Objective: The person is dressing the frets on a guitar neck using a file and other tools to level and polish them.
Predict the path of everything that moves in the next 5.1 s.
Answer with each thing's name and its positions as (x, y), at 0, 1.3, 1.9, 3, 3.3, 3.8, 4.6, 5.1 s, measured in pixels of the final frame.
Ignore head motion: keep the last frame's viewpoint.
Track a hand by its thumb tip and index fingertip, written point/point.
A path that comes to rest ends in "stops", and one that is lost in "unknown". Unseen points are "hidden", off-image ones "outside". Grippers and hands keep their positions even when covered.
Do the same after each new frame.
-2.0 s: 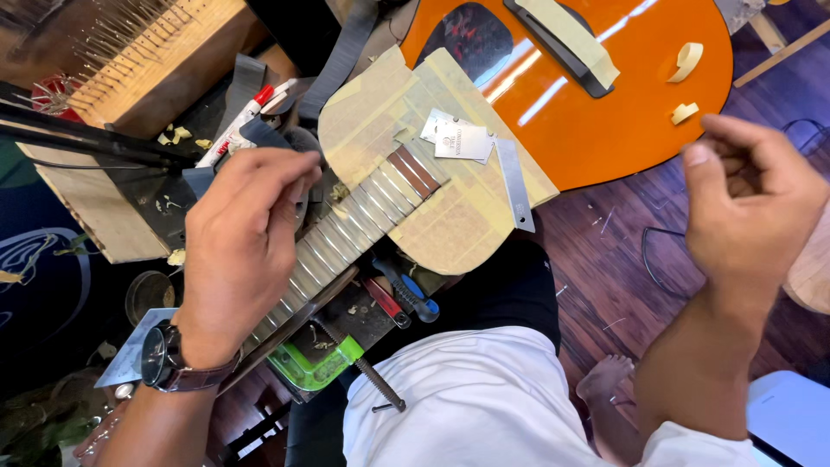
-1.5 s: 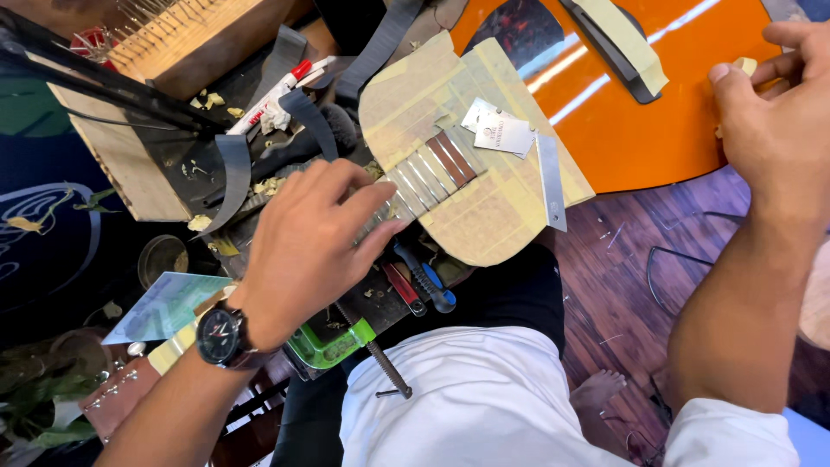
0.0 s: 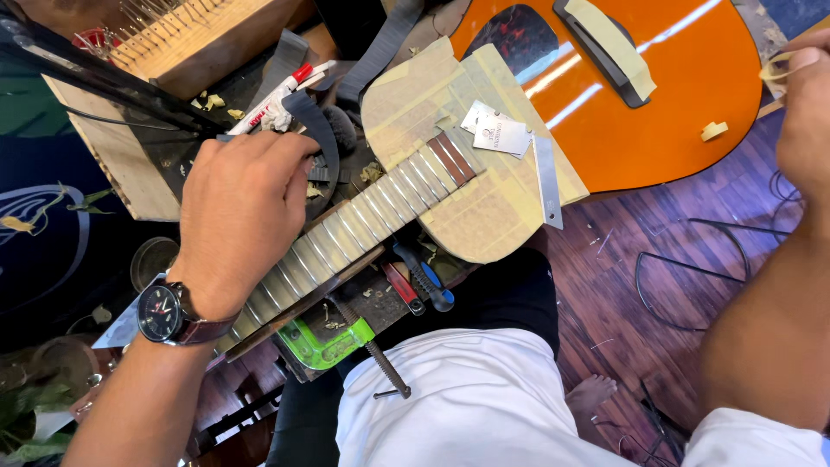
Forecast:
long masking tape strip: hidden (487, 217) (470, 232) (452, 228) (459, 217) (450, 165) (444, 158) (445, 159)
left hand: (302, 162)/(310, 153) (402, 207)/(398, 181) (488, 281)/(466, 221) (447, 215)/(444, 218) (444, 202)/(441, 195) (427, 141)/(438, 139) (421, 131)/(427, 117) (422, 130)/(428, 115)

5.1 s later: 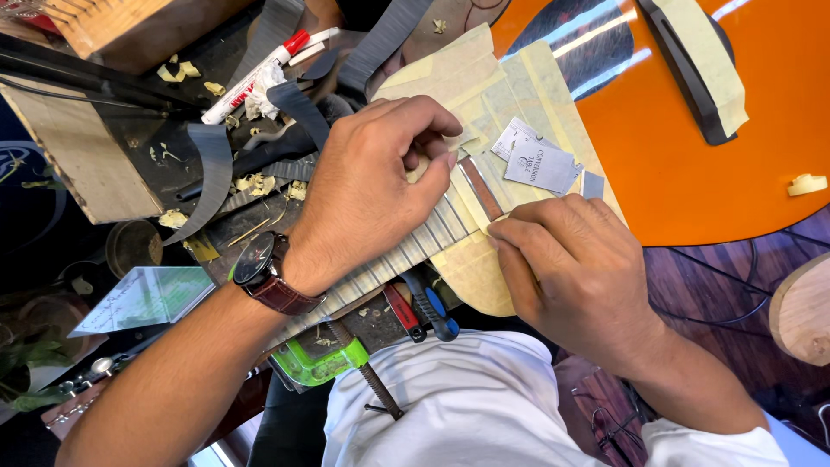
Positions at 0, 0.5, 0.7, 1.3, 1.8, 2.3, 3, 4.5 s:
long masking tape strip: (469, 197) (469, 199) (448, 216) (428, 221) (429, 221) (431, 198) (300, 174) (306, 180)
short masking tape strip: (436, 208) (436, 208) (436, 208) (436, 208) (436, 208) (436, 208) (436, 208) (483, 274)
left hand: (444, 156)/(453, 139) (442, 157)/(450, 144) (424, 174)/(428, 158) (408, 180)/(410, 167) (409, 181)/(411, 169) (400, 165)/(395, 146) (308, 162)/(289, 144) (311, 168)/(298, 148)
right hand: (502, 228)/(500, 231) (502, 230)/(499, 234) (487, 244)/(478, 248) (463, 252)/(457, 261) (460, 252)/(456, 259) (491, 244)/(483, 244) (413, 163)/(405, 164) (522, 311)/(527, 312)

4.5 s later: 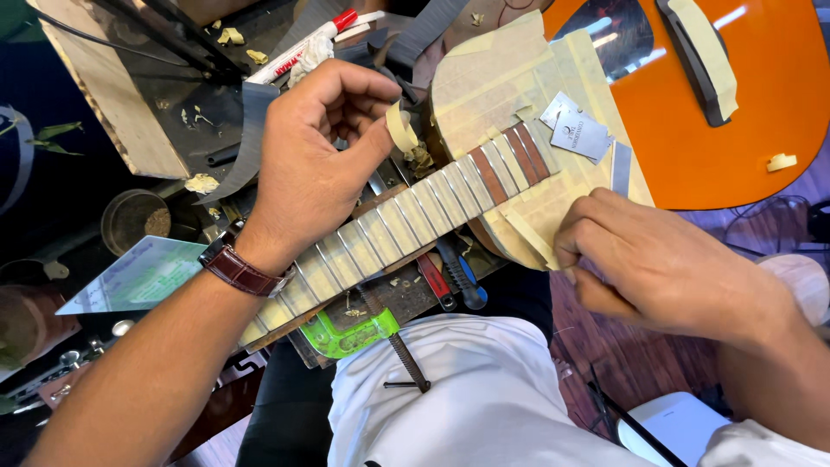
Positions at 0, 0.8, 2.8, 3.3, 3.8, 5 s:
long masking tape strip: (399, 127) (406, 132) (395, 305) hidden hidden (496, 175)
short masking tape strip: (529, 237) (503, 317) hidden hidden hidden hidden
left hand: (407, 114)/(396, 96) (413, 115)/(403, 101) (371, 288)/(364, 279) (441, 241)/(425, 214) (452, 257)/(456, 236) (479, 133)/(488, 127)
right hand: (573, 264)/(579, 264) (497, 335)/(519, 325) unknown

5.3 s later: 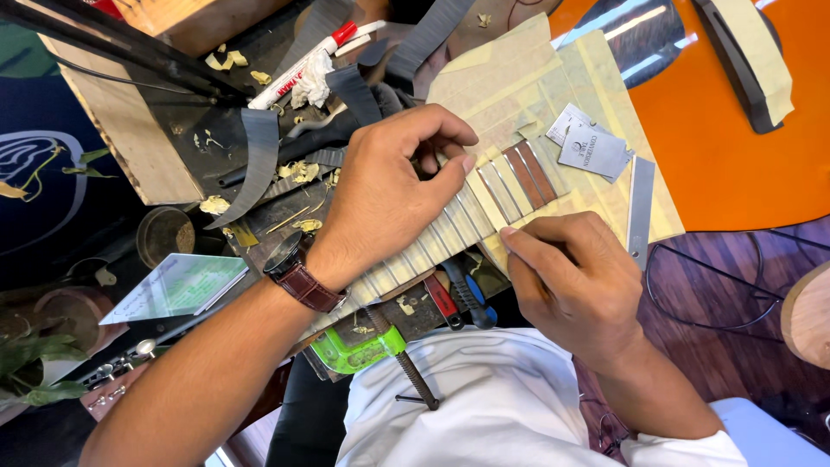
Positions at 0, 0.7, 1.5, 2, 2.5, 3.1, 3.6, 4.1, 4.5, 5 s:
short masking tape strip: hidden (536, 273) (538, 273) (539, 275) (539, 278) hidden hidden (559, 286) stops
left hand: (466, 157)/(473, 149) (464, 157)/(473, 151) (463, 157)/(473, 151) (464, 158)/(473, 152) (466, 158)/(473, 148) (461, 160)/(470, 140) (461, 161)/(471, 138) (465, 222)/(464, 186) (470, 252)/(487, 220) (471, 248)/(490, 236)
right hand: (523, 229)/(506, 236) (522, 234)/(505, 235) (524, 234)/(509, 234) (522, 233)/(509, 234) (522, 235)/(507, 234) (524, 232)/(509, 235) (522, 235)/(511, 235) (548, 243)/(525, 241) stops

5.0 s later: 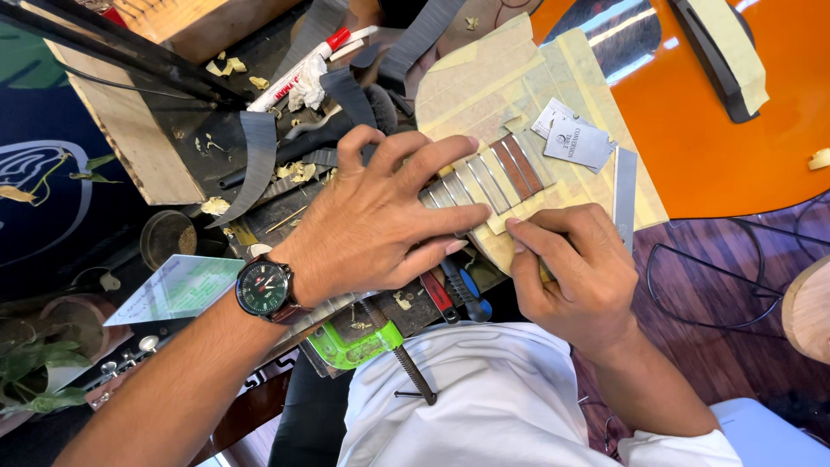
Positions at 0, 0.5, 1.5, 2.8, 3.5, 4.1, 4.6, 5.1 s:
short masking tape strip: (545, 271) (545, 271) (579, 256) hidden hidden hidden hidden hidden
steel snap-off knife blade: (625, 198) (625, 198) (625, 198) hidden (617, 207) (636, 191) (513, 198) (498, 212)
left hand: (459, 237)/(477, 224) (451, 237)/(479, 228) (455, 241)/(461, 194) (453, 245)/(435, 156) (450, 237)/(461, 204) (447, 237)/(452, 193) (458, 241)/(444, 178) (463, 239)/(441, 177)
right hand: (535, 230)/(514, 228) (534, 231)/(511, 228) (544, 230)/(531, 222) (527, 91)/(463, 71) (670, 234)/(627, 180) (626, 233)/(674, 226) (550, 239)/(539, 184) (538, 244)/(512, 200)

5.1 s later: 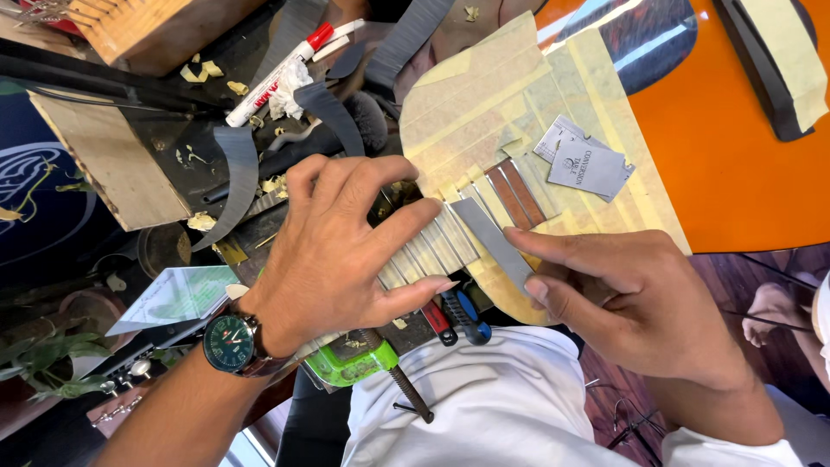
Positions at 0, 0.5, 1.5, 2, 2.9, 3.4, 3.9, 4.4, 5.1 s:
steel snap-off knife blade: (495, 246) (492, 241) (512, 270) (523, 283) (533, 284) (523, 282) (567, 277) (575, 296) (616, 294)
left hand: (454, 280)/(431, 208) (455, 281)/(431, 209) (453, 279)/(451, 218) (443, 273)/(471, 240) (446, 269)/(466, 230) (448, 270)/(463, 236) (451, 274)/(450, 215) (440, 271)/(444, 197) (444, 265)/(442, 189)
right hand: (539, 284)/(510, 233) (536, 279)/(506, 233) (559, 303)/(523, 266) (579, 317)/(536, 281) (580, 317)/(546, 281) (570, 312)/(538, 274) (600, 312)/(593, 268) (609, 333)/(605, 288) (635, 345)/(644, 297)

